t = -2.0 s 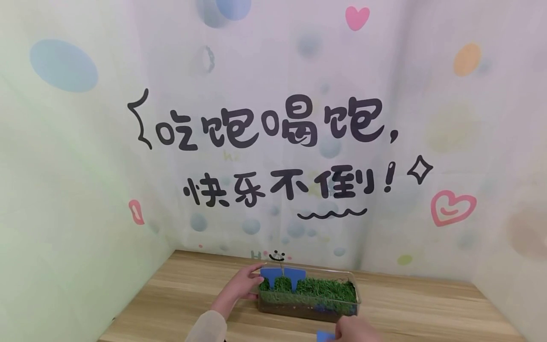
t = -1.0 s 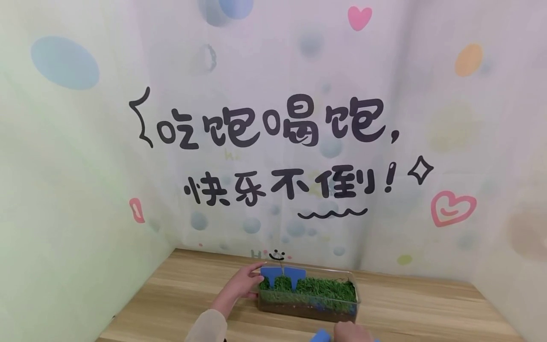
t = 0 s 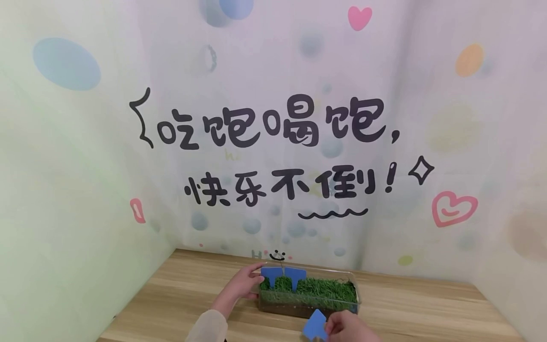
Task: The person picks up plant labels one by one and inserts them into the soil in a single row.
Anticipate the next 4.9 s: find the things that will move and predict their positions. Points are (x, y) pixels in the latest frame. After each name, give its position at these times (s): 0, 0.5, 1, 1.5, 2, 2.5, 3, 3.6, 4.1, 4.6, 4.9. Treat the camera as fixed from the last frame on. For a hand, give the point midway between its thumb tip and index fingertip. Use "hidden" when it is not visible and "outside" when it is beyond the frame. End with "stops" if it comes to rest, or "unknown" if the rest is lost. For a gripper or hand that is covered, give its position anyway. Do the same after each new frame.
blue T-shaped plant label: (316, 327) (315, 319) (315, 303) (318, 287) (323, 270) (324, 260) (320, 268) (318, 272) (318, 278) stops
right hand: (327, 336) (325, 328) (323, 312) (323, 297) (322, 276) (320, 263) (316, 271) (317, 275) (318, 281) stops

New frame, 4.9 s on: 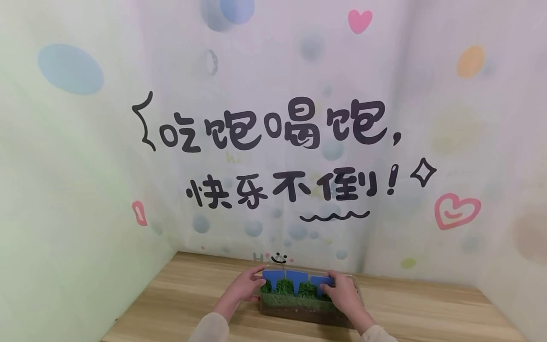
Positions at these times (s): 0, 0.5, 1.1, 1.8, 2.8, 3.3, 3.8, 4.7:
blue T-shaped plant label: hidden hidden hidden hidden hidden hidden (366, 322) (348, 272)
right hand: (320, 284) (324, 282) (335, 280) (359, 294) unknown

